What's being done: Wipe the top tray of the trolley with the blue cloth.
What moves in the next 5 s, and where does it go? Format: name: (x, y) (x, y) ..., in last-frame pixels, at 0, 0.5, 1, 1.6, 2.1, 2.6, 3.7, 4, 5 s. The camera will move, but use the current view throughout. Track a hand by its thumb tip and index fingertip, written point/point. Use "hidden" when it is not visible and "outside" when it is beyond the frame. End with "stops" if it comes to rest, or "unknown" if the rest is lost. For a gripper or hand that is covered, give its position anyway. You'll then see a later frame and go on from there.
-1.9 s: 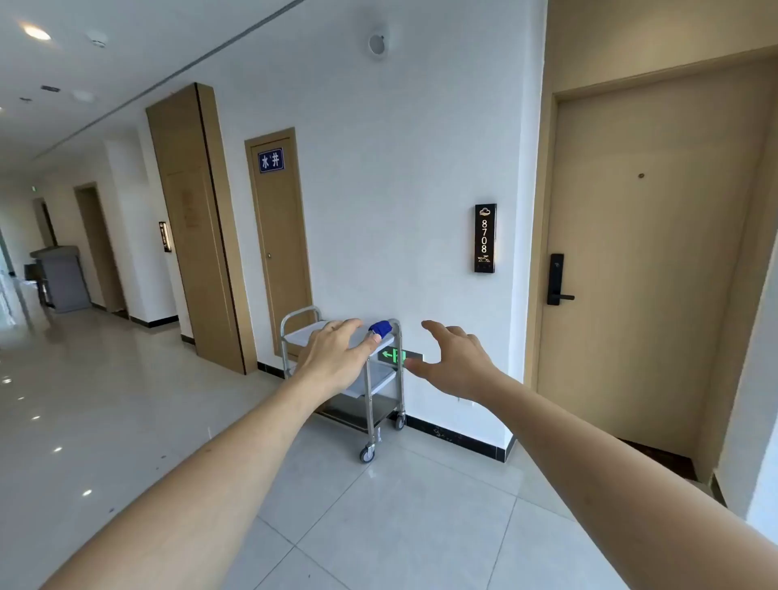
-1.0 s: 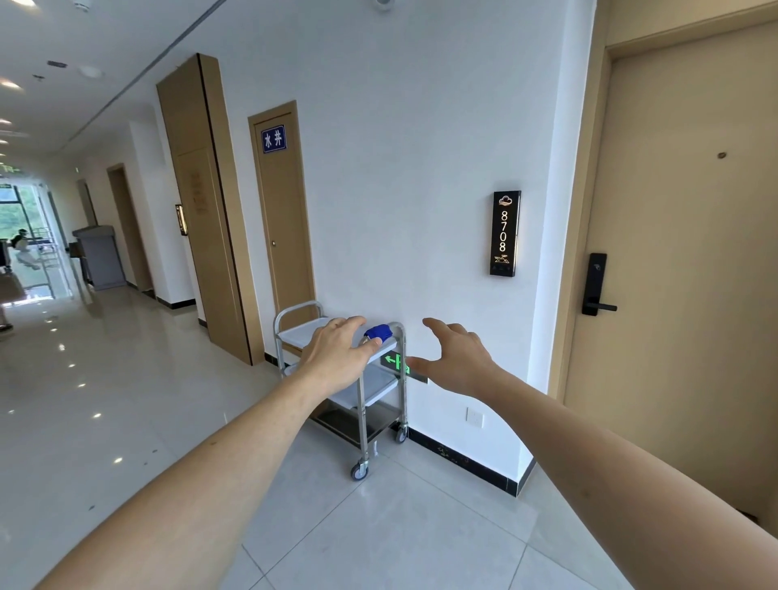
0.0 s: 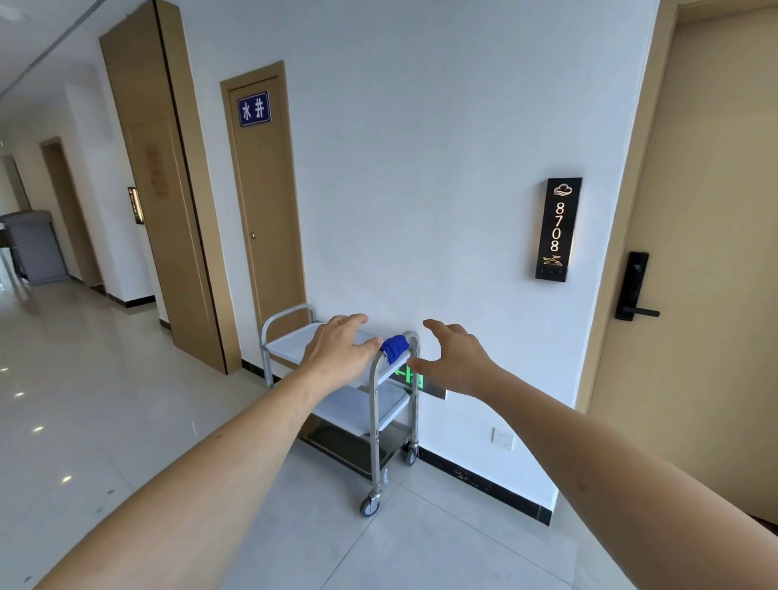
blue cloth: (394, 348) (394, 348) (394, 348) (394, 348) (394, 348) (394, 348) (394, 344) (389, 344) (346, 348)
left hand: (378, 333)/(364, 313) (379, 310)/(367, 293) (398, 286)/(386, 274) (368, 282)/(362, 272) (356, 282)/(354, 274) (371, 302)/(369, 296) (378, 329)/(379, 327) (364, 329)/(372, 327) (334, 335)/(345, 332)
right hand: (410, 357)/(427, 319) (404, 320)/(417, 293) (415, 294)/(422, 276) (379, 291)/(389, 278) (364, 291)/(377, 282) (380, 313)/(391, 308) (386, 347)/(394, 340) (384, 349)/(389, 341) (346, 347)/(351, 347)

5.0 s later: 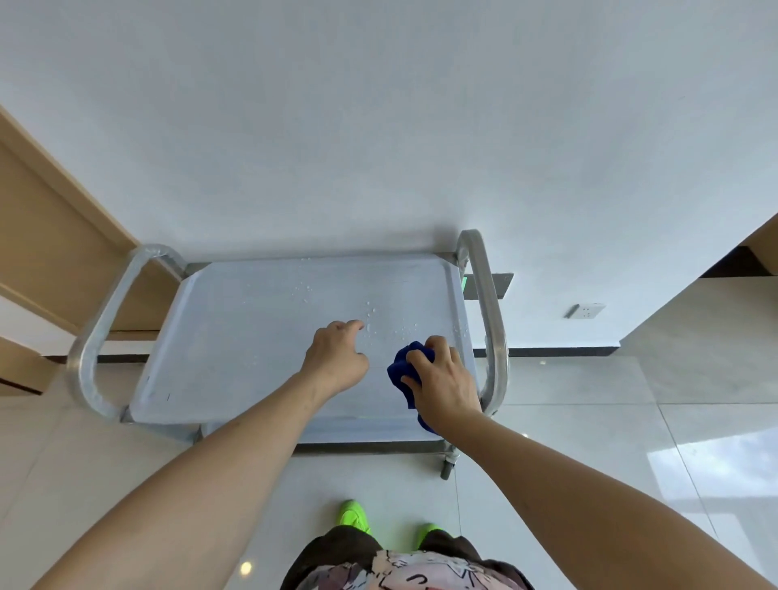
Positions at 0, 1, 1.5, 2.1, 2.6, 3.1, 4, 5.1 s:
blue cloth: (416, 377) (425, 381) (431, 380) (440, 344) (436, 299) (433, 278) (435, 377) (385, 321)
left hand: (351, 354)/(358, 321) (371, 369)/(376, 342) (374, 371)/(374, 360) (385, 380)/(384, 351) (385, 377)/(385, 340) (383, 375)/(384, 337) (365, 375)/(382, 349) (336, 368)/(338, 322)
right hand: (408, 373)/(417, 364) (400, 381)/(410, 360) (399, 378)/(413, 357) (409, 341)/(426, 319) (409, 295)/(425, 279) (409, 278)/(421, 261) (402, 369)/(426, 350) (349, 320)/(364, 298)

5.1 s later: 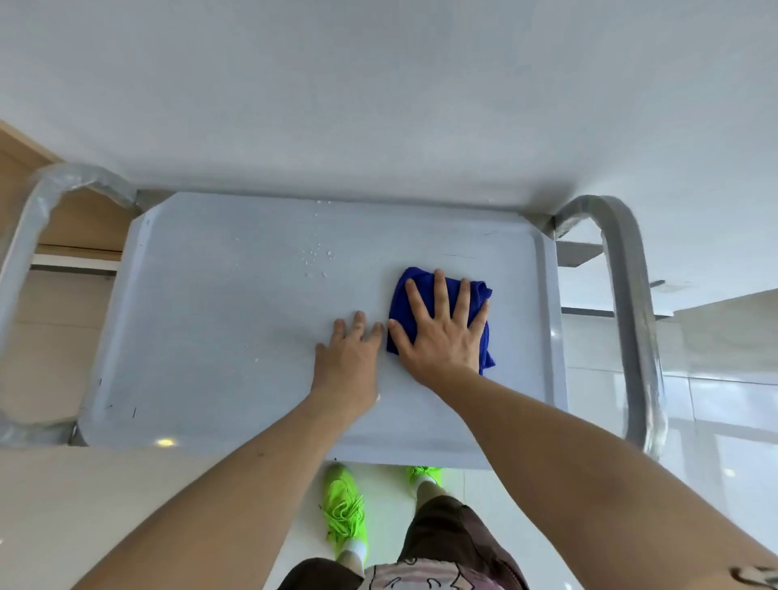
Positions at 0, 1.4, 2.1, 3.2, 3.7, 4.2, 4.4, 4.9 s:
blue cloth: (440, 316) (421, 431) (330, 442) (343, 247) (344, 254) (334, 367) (324, 404) (247, 439)
left hand: (372, 387)/(374, 317) (357, 388)/(360, 326) (282, 374)/(286, 328) (281, 377)/(282, 324) (278, 373)/(281, 321) (276, 379)/(281, 324) (238, 374)/(279, 325) (234, 375)/(224, 312)
right hand: (394, 320)/(415, 282) (379, 426)/(408, 385) (281, 443)/(310, 397) (303, 245)/(328, 214) (305, 253)/(327, 222) (296, 364)/(318, 326) (283, 397)/(309, 357) (197, 443)/(230, 396)

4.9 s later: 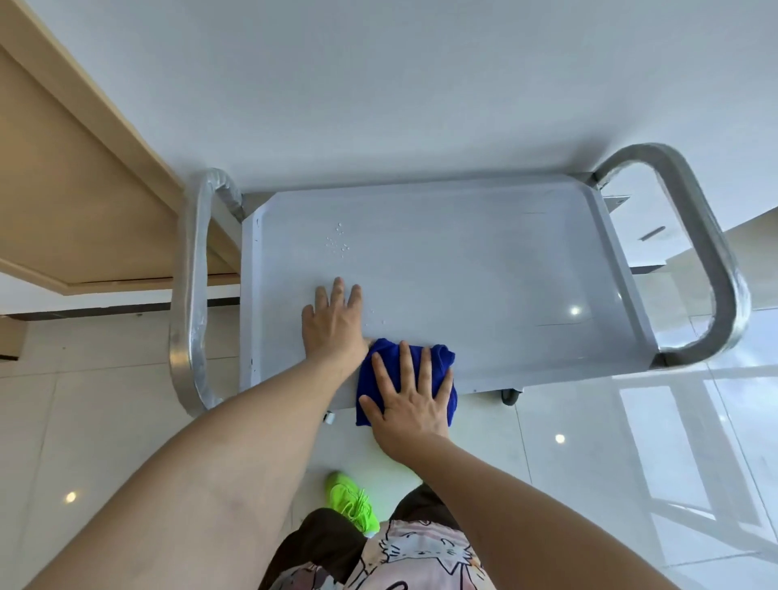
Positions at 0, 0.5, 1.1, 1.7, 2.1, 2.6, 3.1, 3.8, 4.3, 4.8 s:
blue cloth: (406, 382) (377, 339) (329, 227) (290, 235) (292, 317) (328, 395) (356, 463) (324, 436) (297, 391) (347, 383)
left hand: (372, 336)/(354, 283) (310, 323)/(296, 280) (305, 327)/(293, 285) (316, 367)/(296, 357) (291, 429)/(286, 414) (272, 519)/(269, 490) (300, 518)/(288, 489) (294, 528)/(280, 501) (269, 479)/(258, 449) (311, 451)/(298, 420)
right hand: (365, 392)/(378, 351) (331, 352)/(343, 310) (289, 237)/(303, 206) (250, 250)/(258, 217) (247, 338)/(255, 295) (315, 423)/(285, 390) (369, 493)/(332, 461) (339, 462)/(301, 432) (250, 411)/(255, 367) (306, 402)/(308, 361)

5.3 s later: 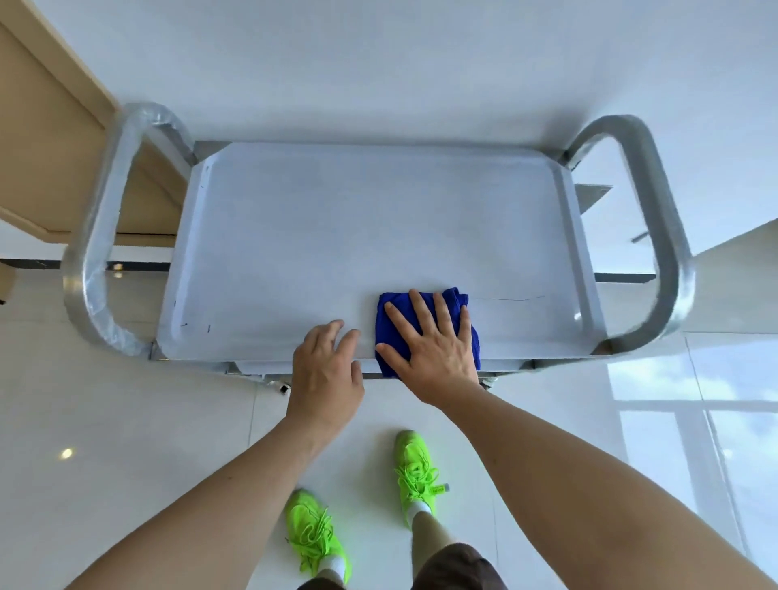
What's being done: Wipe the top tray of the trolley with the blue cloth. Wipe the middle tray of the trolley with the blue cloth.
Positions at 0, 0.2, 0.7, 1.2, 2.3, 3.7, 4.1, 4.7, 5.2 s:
blue cloth: (425, 332) (488, 332) (559, 341) (454, 345) (235, 406) (294, 336) (289, 284) (280, 245) (292, 299)
left hand: (351, 367)/(352, 338) (400, 357)/(405, 330) (429, 373)/(433, 349) (336, 378)/(343, 358) (173, 482)/(175, 459) (252, 329)/(254, 327) (256, 330)/(250, 319) (261, 330)/(257, 319) (250, 329)/(252, 327)
right hand: (383, 341)/(393, 301) (447, 338)/(457, 297) (521, 335)/(552, 310) (411, 345)/(443, 319) (226, 434)/(210, 409) (263, 343)/(266, 312) (258, 290)/(265, 265) (252, 250)/(260, 232) (262, 304)/(267, 281)

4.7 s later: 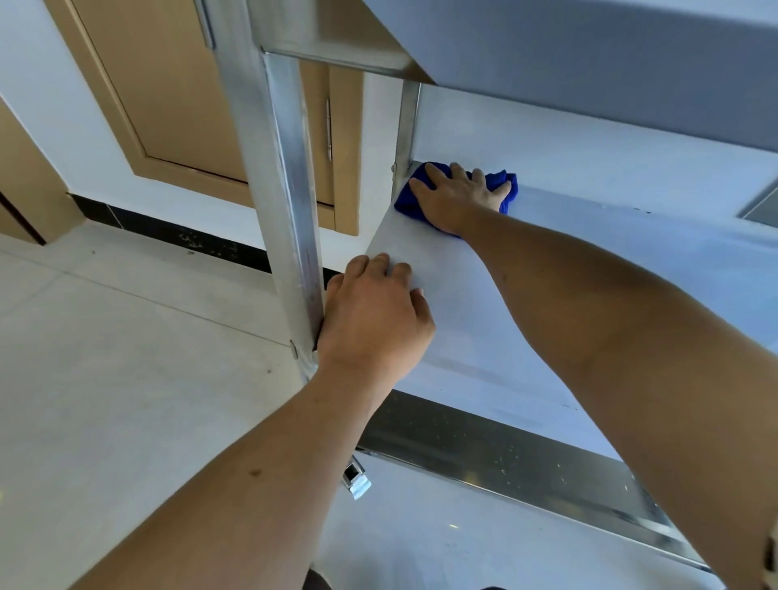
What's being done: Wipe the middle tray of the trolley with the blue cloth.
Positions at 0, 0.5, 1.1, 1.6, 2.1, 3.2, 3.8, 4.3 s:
blue cloth: (457, 195) (471, 264) (555, 400) (599, 349) (569, 241) (613, 326) (749, 454) (724, 374)
left hand: (412, 286)/(401, 276) (405, 265)/(396, 278) (412, 275)/(387, 289) (537, 293)/(518, 301) (535, 307)/(516, 311) (528, 307)/(517, 311) (583, 333)/(579, 313) (640, 340)/(623, 339)
right hand: (418, 180)/(428, 174) (424, 247)/(432, 224) (501, 381)/(503, 330) (549, 317)/(548, 282) (532, 221)/(540, 210) (568, 300)/(573, 272) (703, 420)/(690, 369) (672, 339)/(669, 310)

